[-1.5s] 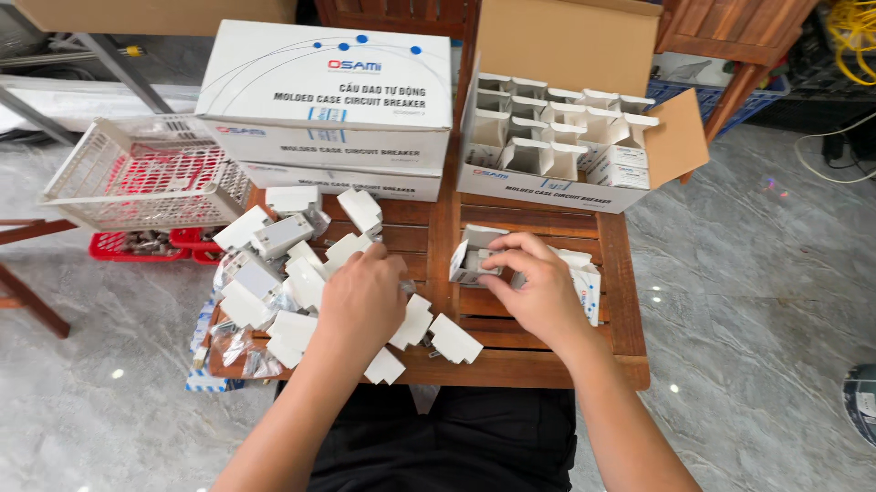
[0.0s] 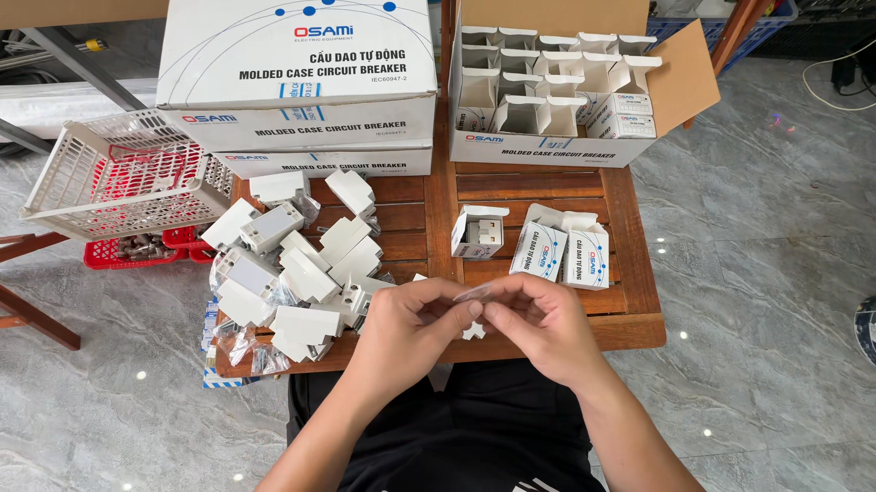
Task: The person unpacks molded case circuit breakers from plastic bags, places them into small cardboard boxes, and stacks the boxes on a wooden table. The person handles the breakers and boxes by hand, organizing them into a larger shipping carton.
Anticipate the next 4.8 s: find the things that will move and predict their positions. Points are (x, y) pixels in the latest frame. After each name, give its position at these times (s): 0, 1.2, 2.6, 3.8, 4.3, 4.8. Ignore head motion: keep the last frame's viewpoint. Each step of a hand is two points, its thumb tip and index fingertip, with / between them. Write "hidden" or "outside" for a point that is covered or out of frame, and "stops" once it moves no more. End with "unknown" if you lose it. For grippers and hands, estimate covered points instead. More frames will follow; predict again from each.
small white Osami box: (479, 232) (478, 234) (482, 236) (644, 120) (616, 96) (610, 111)
small clear bag of screws: (474, 294) (476, 235) hidden hidden hidden hidden
left hand: (477, 305)/(477, 302) (457, 216)/(450, 206) (458, 243)/(471, 237) (473, 290)/(475, 275) (479, 309)/(477, 302) (485, 321)/(486, 313)
right hand: (482, 309)/(476, 298) (501, 224)/(486, 224) (495, 246)/(479, 225) (652, 139)/(652, 89) (612, 107)/(606, 74) (622, 105)/(619, 87)

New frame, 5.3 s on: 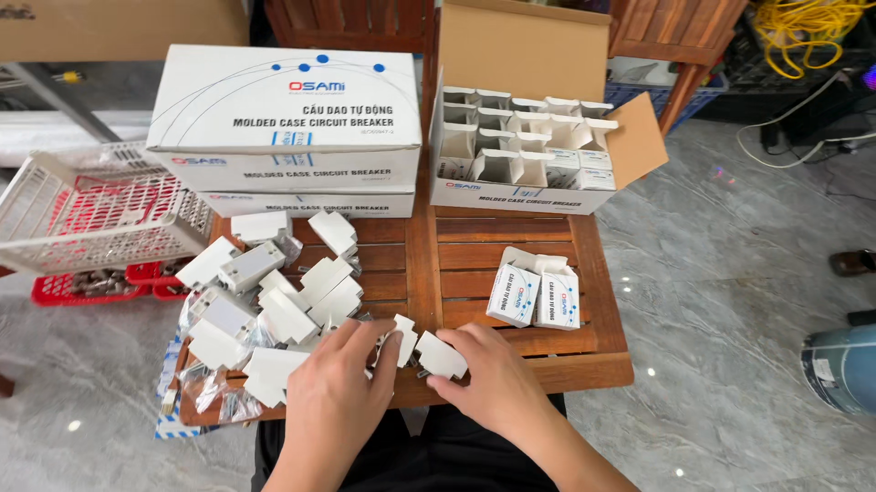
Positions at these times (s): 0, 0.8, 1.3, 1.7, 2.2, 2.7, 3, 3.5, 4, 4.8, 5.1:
white circuit breaker: (439, 355) (449, 314) (456, 326) (462, 327) (459, 329) (458, 311) (466, 325) (464, 323) (447, 340) (455, 339) (450, 332)
left hand: (396, 339)/(391, 331) (445, 318)/(434, 279) (474, 361)/(461, 314) (468, 342)/(466, 288) (480, 364)/(460, 289) (451, 319)/(445, 272) (470, 341)/(465, 292) (439, 323)/(440, 281) (421, 283)/(469, 317) (434, 292)/(478, 305) (427, 286)/(472, 295)
right hand: (430, 378)/(439, 334) (453, 342)/(461, 293) (472, 335)/(462, 287) (461, 345)/(466, 288) (477, 326)/(473, 277) (456, 341)/(463, 285) (464, 346)/(460, 273) (450, 364)/(478, 281) (443, 361)/(449, 306) (459, 335)/(460, 308) (440, 352)/(451, 309)

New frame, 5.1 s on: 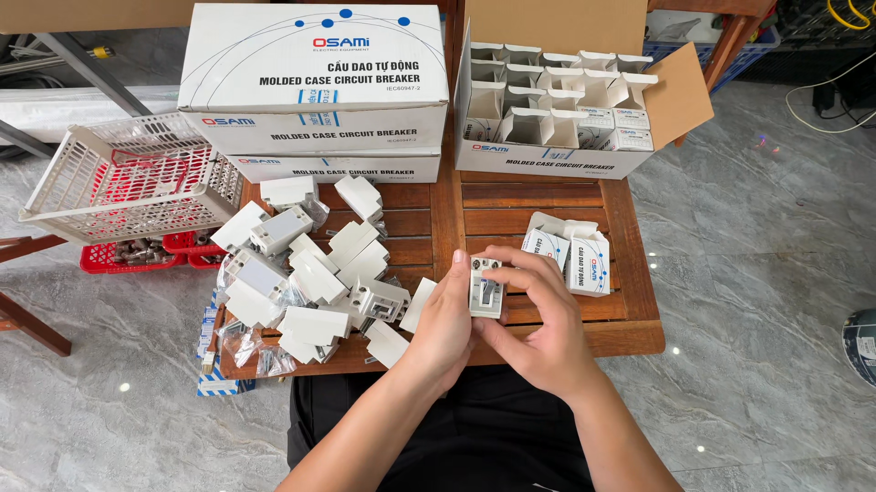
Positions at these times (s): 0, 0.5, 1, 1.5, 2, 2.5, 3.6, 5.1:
small white Osami box: (545, 242) (545, 242) (545, 242) (552, 240) (528, 283) (526, 290) (503, 302) (509, 292)
white circuit breaker: (486, 288) (481, 290) (531, 281) (656, 254) (571, 247) (567, 278) (511, 303) hidden
left hand: (456, 251)/(501, 262) (453, 252)/(494, 259) (513, 273)/(525, 266) (563, 269)/(538, 238) (528, 305)/(526, 255) (519, 315)/(523, 261) (376, 245)/(389, 235) (506, 316)/(487, 325)
right hand: (471, 315)/(482, 271) (472, 316)/(479, 299) (511, 307)/(541, 283) (660, 272)/(651, 258) (571, 265)/(580, 246) (561, 298)/(573, 264) (531, 318)/(531, 310) (514, 317)/(511, 273)

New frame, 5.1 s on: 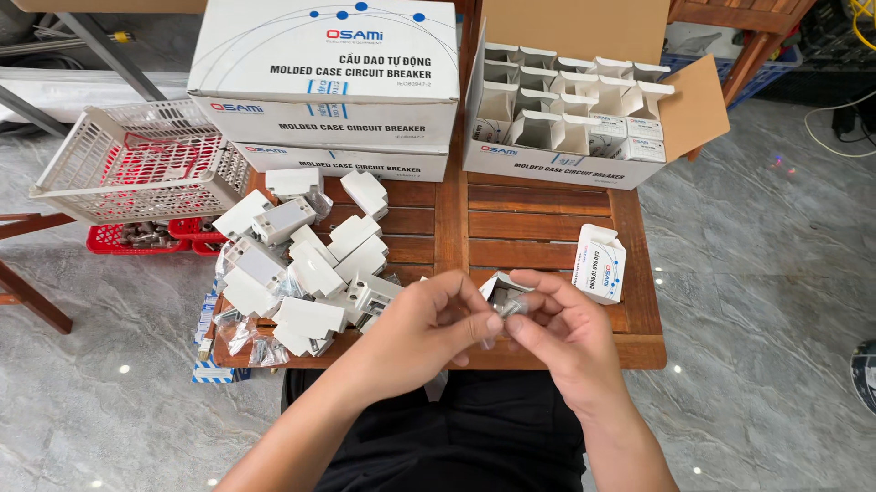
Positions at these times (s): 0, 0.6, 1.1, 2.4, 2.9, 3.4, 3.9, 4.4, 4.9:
small clear bag of screws: (504, 313) (497, 322) (506, 327) (497, 358) (504, 355) (509, 304) hidden hidden hidden
left hand: (501, 320)/(482, 328) (496, 326)/(507, 332) (507, 343)/(508, 316) (502, 365)/(499, 331) (500, 353)/(508, 340) (492, 307)/(490, 279) (483, 304)/(490, 294) (493, 309)/(497, 286) (493, 302)/(507, 302)
right hand: (511, 322)/(510, 277) (504, 332)/(508, 307) (508, 336)/(515, 317) (508, 367)/(514, 353) (505, 362)/(508, 346) (524, 314)/(529, 306) (502, 301)/(497, 303) (531, 305)/(527, 268) (517, 314)/(510, 297)

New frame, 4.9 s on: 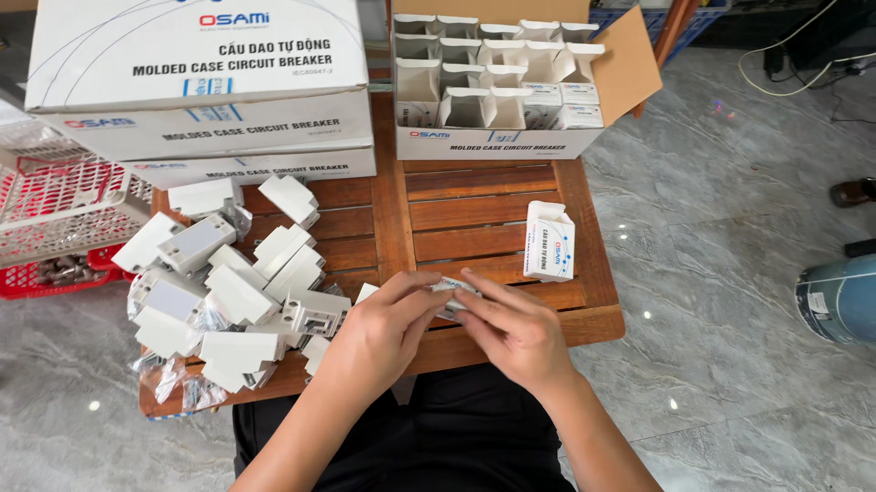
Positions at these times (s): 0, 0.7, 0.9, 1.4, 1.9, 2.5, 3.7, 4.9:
small white Osami box: (454, 295) (558, 173) (588, 92) (556, 102) (542, 113) hidden (539, 121) (539, 121)
small white Osami box: (506, 108) (506, 108) (506, 108) (506, 108) (506, 108) (506, 108) (498, 110) (471, 262)
small white Osami box: (465, 108) (465, 108) (465, 108) (465, 108) (465, 108) (465, 108) (460, 109) (414, 246)
left hand: (434, 305)/(450, 302) (442, 336)/(449, 310) (450, 357)/(464, 337) (455, 377)/(463, 363) (446, 383)/(455, 370) (459, 385)/(466, 376) (445, 389)/(452, 383) (444, 325)/(404, 286)
right hand: (463, 312)/(452, 296) (584, 196)/(593, 154) (604, 114)/(610, 64) (572, 114)/(564, 74) (558, 122)/(538, 110) (489, 114)/(484, 69) (488, 95)/(496, 84) (451, 211)/(444, 199)

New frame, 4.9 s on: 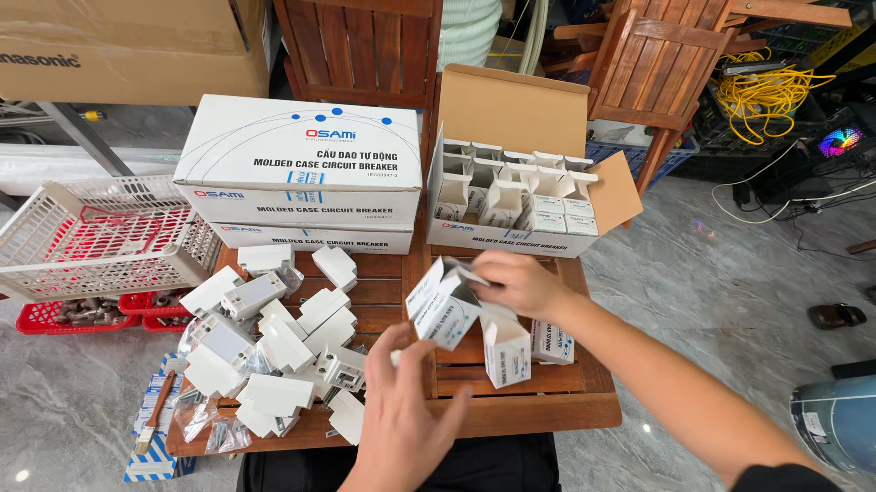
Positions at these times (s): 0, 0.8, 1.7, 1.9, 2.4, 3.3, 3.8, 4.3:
small white Osami box: (553, 342) (553, 342) (552, 323) (545, 323) (482, 374) (569, 332) (559, 329) (559, 329)
small white Osami box: (445, 314) (436, 364) (429, 326) stops
small white Osami box: (465, 280) (503, 194) (478, 275) stops
white circuit breaker: (390, 376) (390, 376) (390, 376) (390, 376) (390, 376) (390, 376) (413, 352) (451, 384)
left hand: (465, 388)/(435, 347) (455, 328)/(430, 292) (511, 381)/(500, 356) (516, 371)/(495, 331) (485, 397)/(461, 359) (417, 401)/(379, 375) (429, 368)/(398, 355) (461, 403)/(438, 341)
right hand: (473, 290)/(467, 280) (544, 176)/(539, 172) (543, 330)/(574, 297) (539, 347)/(564, 291) (496, 405)/(499, 362) (583, 344)/(588, 312) (592, 325)/(604, 306) (469, 408)/(475, 376)

